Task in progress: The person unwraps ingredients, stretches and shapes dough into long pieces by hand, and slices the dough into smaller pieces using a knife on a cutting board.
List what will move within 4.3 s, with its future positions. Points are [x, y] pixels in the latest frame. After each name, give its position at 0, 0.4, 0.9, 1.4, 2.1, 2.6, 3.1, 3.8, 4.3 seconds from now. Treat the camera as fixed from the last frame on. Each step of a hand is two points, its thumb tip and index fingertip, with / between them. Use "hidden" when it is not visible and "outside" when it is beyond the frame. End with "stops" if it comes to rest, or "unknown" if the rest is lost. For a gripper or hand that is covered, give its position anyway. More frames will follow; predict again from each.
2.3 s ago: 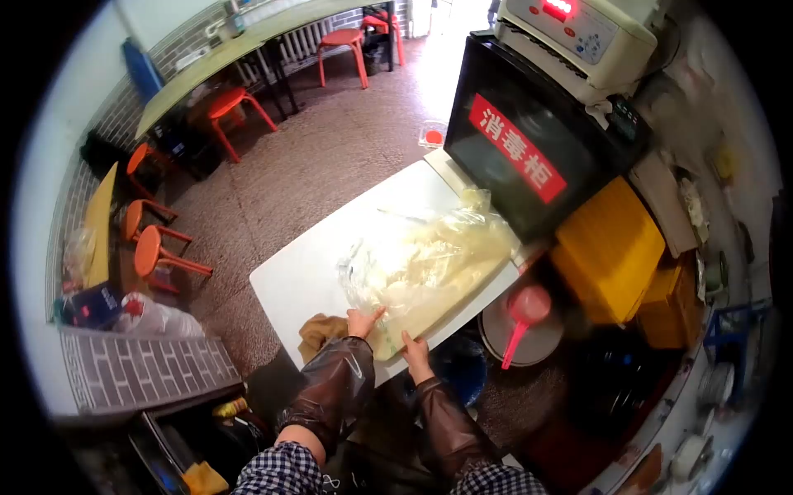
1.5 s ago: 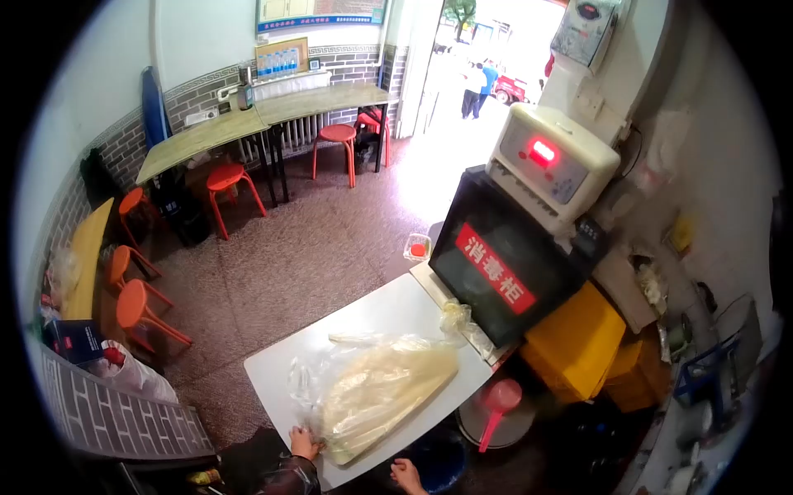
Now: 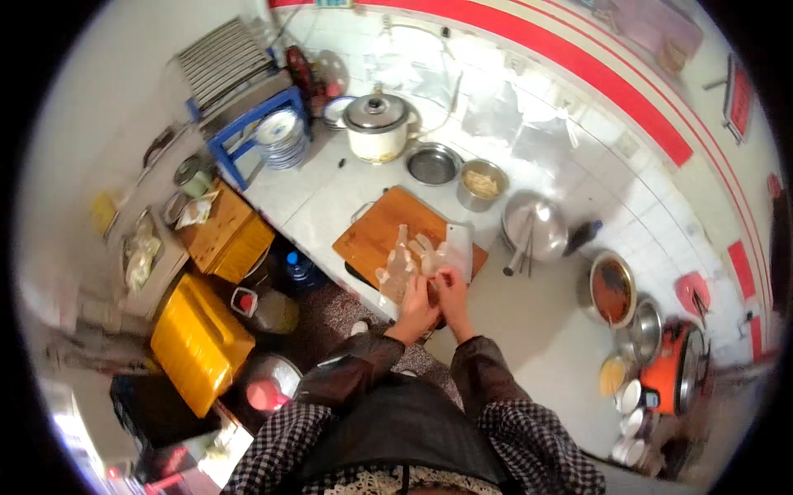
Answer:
orange and white food packet: [196, 210] [196, 210] [196, 210] [196, 210] [196, 210] [196, 210] [199, 213] [317, 188] [408, 238]
left hand: [437, 294]/[432, 280] [437, 281]/[438, 278] [463, 321]/[468, 318] [386, 312]/[386, 316] [339, 271]/[347, 241] [257, 225]/[268, 223] [210, 227]/[209, 224] [309, 197]/[318, 195] [408, 276]/[420, 265]
right hand: [441, 273]/[441, 272] [448, 267]/[450, 257] [489, 252]/[494, 239] [400, 291]/[403, 283] [343, 284]/[349, 281] [319, 259]/[320, 258] [385, 270]/[390, 273] [444, 284]/[451, 282] [426, 269]/[429, 276]

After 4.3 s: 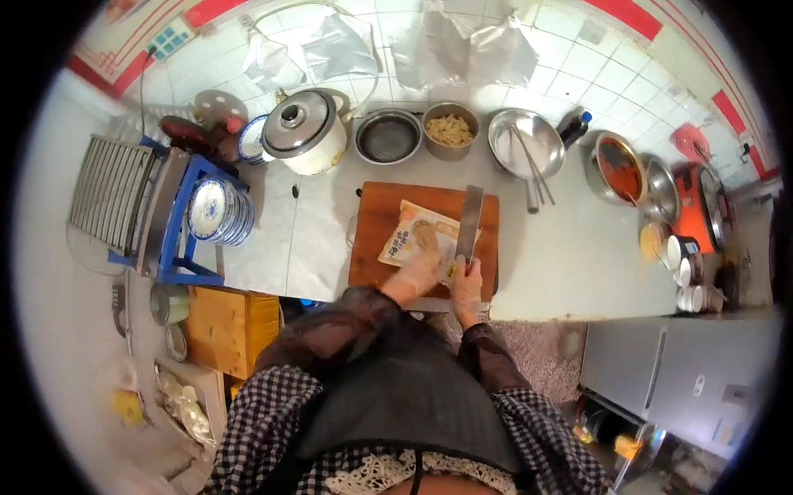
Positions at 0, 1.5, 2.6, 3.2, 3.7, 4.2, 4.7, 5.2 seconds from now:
red-handled cleaver: [470, 224] [452, 211] stops
orange and white food packet: [424, 239] [406, 251] outside [477, 489] [473, 451] hidden hidden hidden
clear pouch of brown food: hidden hidden [450, 296] [484, 404] [464, 397] [464, 373] [514, 407] [655, 361]
left hand: [446, 274]/[449, 255] [418, 271]/[407, 237] [430, 275]/[452, 276] [498, 392]/[494, 390] [482, 391]/[470, 384] [475, 375]/[463, 369] [531, 397]/[519, 390] [661, 346]/[653, 351]
right hand: [461, 259]/[464, 260] [453, 229]/[449, 232] [602, 419]/[616, 401] [450, 472]/[447, 474] [450, 434]/[451, 436] [456, 408]/[451, 412] [469, 437]/[469, 441] [653, 372]/[653, 370]

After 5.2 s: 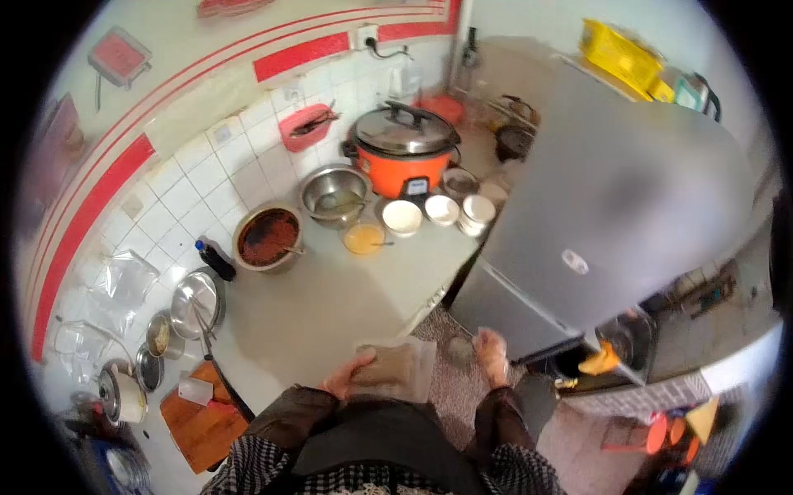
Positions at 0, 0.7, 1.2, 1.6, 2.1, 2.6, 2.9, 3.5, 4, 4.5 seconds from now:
clear pouch of brown food: [394, 369] [360, 182] [402, 134] hidden hidden hidden hidden hidden hidden hidden
steel cooker lid with black handle: [404, 129] [395, 121] [468, 68] [421, 117] [397, 126] hidden hidden hidden hidden hidden
left hand: [371, 357]/[387, 359] [357, 185]/[350, 185] [404, 140]/[399, 135] [375, 116]/[369, 103] [324, 339]/[312, 337] outside outside unknown
right hand: [476, 339]/[480, 333] [414, 96]/[413, 86] [487, 70]/[495, 63] [438, 99]/[433, 83] [393, 115]/[393, 102] [265, 426]/[256, 421] [227, 429]/[225, 426] outside outside outside

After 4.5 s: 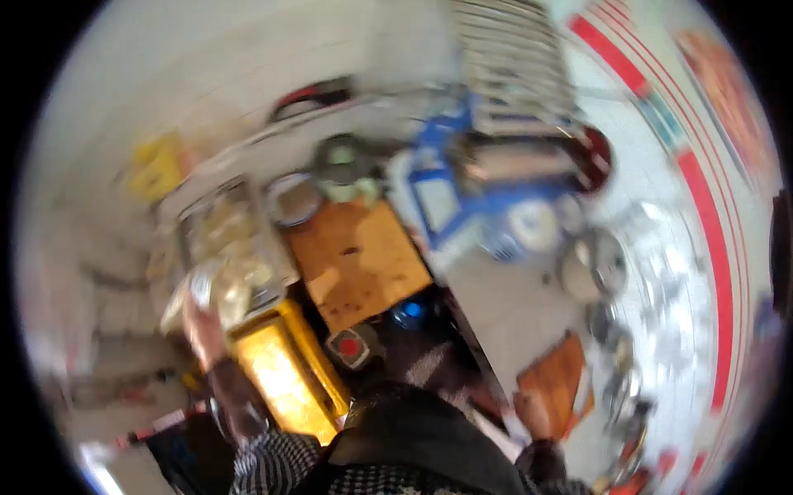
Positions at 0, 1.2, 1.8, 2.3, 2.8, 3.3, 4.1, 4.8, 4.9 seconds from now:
orange and white food packet: [196, 292] [583, 410] [569, 409] [574, 417] [615, 433] outside outside outside outside
clear pouch of brown food: hidden hidden hidden hidden hidden [585, 481] [474, 484] [472, 491] outside
left hand: [193, 297]/[198, 284] [558, 419]/[581, 405] [552, 413]/[568, 397] [557, 425]/[578, 405] [607, 439]/[612, 417] [604, 472]/[585, 481] [489, 486]/[477, 479] [483, 494]/[472, 487] outside
right hand: [517, 401]/[520, 404] [576, 428]/[570, 427] [592, 399]/[588, 400] [578, 412]/[569, 414] [602, 465]/[599, 456] outside outside outside outside

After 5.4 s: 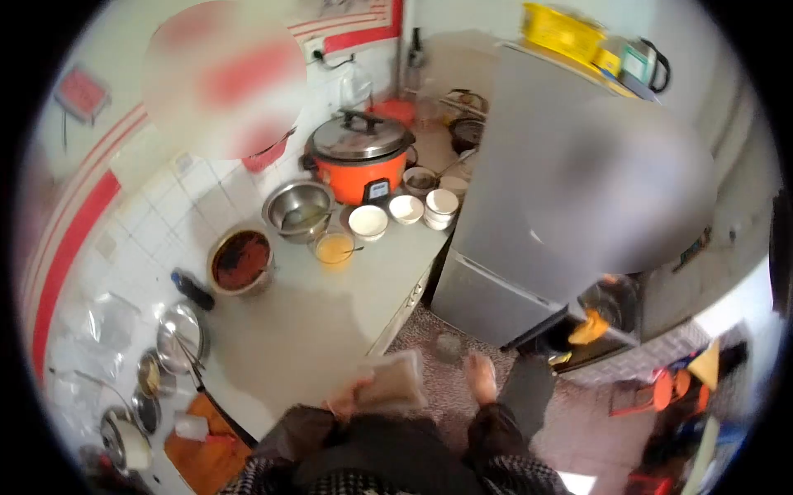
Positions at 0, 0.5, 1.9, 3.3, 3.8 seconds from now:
clear pouch of brown food: [390, 382] [337, 271] hidden hidden hidden
steel cooker lid with black handle: [359, 135] [356, 131] [369, 108] hidden hidden
left hand: [366, 375]/[377, 372] [325, 278]/[330, 274] [326, 127]/[326, 116] outside outside
right hand: [467, 364]/[469, 359] [370, 110]/[368, 106] [392, 82]/[387, 68] [308, 470]/[304, 471] outside

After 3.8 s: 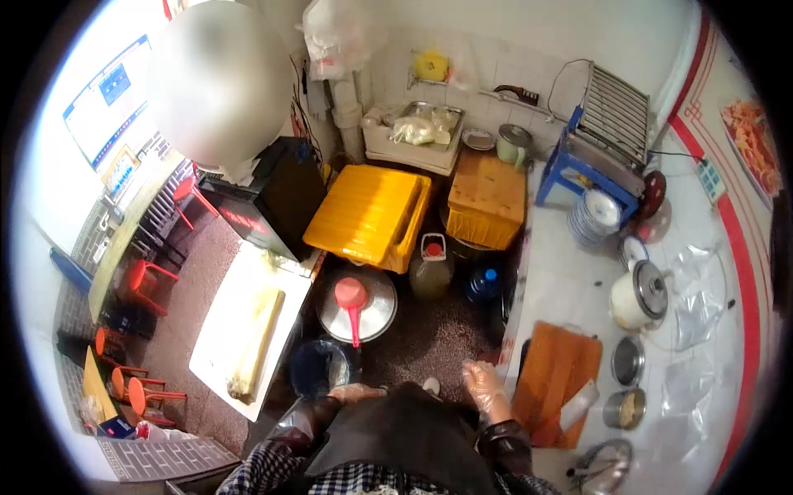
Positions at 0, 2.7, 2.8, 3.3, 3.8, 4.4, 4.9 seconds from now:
small black object: [592, 302] [601, 275] [609, 274] [472, 188] hidden hidden hidden
bundle of pale dough strands: [414, 130] [414, 130] [414, 130] [414, 130] [414, 130] [414, 130] [469, 120]
left hand: [375, 397]/[383, 390] [403, 244]/[405, 246] [412, 227]/[416, 233] [475, 158]/[480, 164] [453, 123]/[452, 120] [405, 117]/[403, 120] [458, 109]/[458, 106]
right hand: [466, 371]/[466, 363] [605, 259]/[609, 257] [606, 255]/[610, 253] [488, 170]/[492, 164] [523, 223]/[524, 222] [532, 240]/[533, 243] [552, 383]/[559, 384]

